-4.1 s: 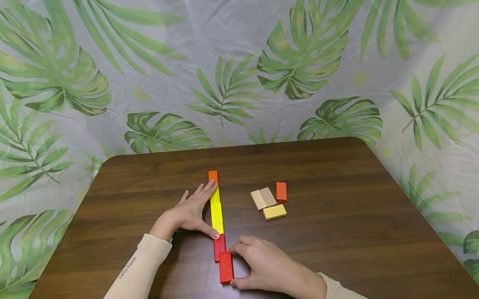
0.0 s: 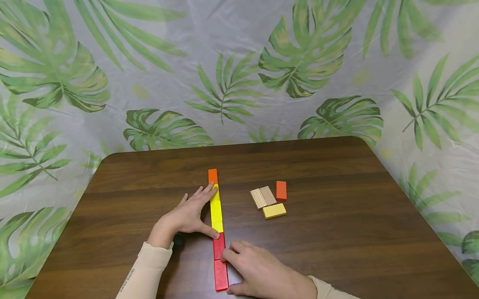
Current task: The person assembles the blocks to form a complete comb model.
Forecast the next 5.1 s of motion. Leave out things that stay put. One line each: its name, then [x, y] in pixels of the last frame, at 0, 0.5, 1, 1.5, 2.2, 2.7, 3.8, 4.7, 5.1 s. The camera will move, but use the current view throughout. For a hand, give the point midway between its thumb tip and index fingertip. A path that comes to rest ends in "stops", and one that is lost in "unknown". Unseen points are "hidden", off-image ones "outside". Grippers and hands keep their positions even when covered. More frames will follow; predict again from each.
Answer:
right hand: [231, 274] [236, 264] [269, 215] [284, 210] stops

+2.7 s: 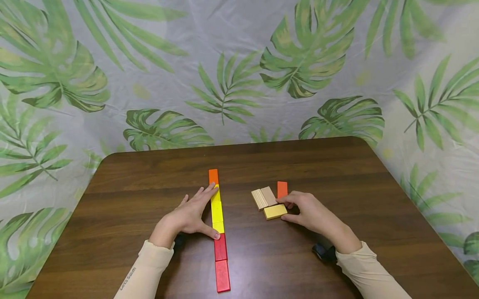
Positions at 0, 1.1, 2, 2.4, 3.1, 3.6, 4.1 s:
pale yellow block: [275, 212] [275, 211] [276, 212] [275, 211] [278, 188] [260, 174] [249, 169]
right hand: [283, 209] [285, 211] [285, 211] [285, 210] [289, 190] [270, 175] [258, 170]

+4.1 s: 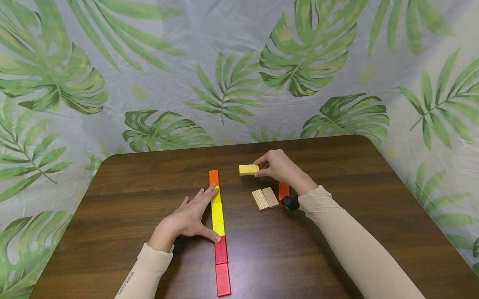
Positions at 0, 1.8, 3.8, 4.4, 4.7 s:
pale yellow block: [249, 169] [227, 173] stops
right hand: [258, 171] [237, 173] [265, 174] [275, 176] [283, 176]

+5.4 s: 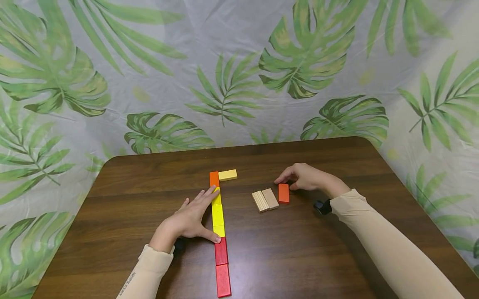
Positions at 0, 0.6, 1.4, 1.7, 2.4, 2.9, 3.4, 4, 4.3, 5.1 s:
red-orange block: [284, 194] [284, 195] [283, 192] [280, 190] [278, 179] [263, 175] [252, 177] [243, 184] [238, 184] [233, 185]
right hand: [288, 186] [287, 189] [290, 188] [289, 189] [288, 178] [274, 176] [262, 177] [253, 184] [249, 185] [244, 185]

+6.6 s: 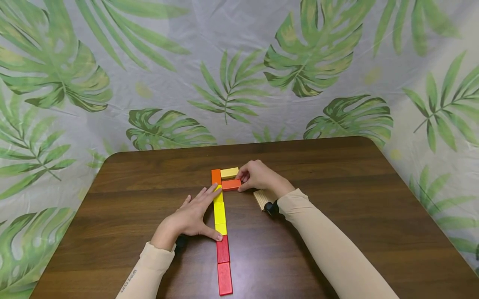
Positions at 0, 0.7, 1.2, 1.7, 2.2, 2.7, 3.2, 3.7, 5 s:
right hand: [243, 185] [242, 186] [243, 186] [243, 187] [244, 187] [243, 186] [242, 186] [250, 186] [262, 194]

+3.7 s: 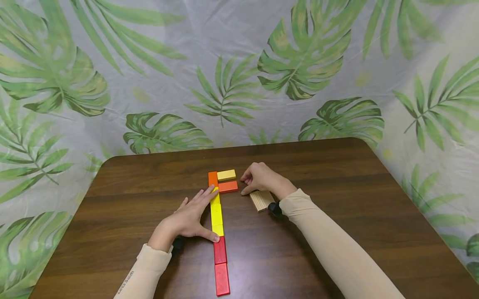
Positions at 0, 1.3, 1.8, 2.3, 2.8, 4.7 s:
striped natural wood block: [257, 202] [257, 202] [253, 207] [252, 206] [252, 207] [236, 200]
right hand: [246, 187] [257, 195] [259, 200] [259, 196] [259, 200] [247, 199]

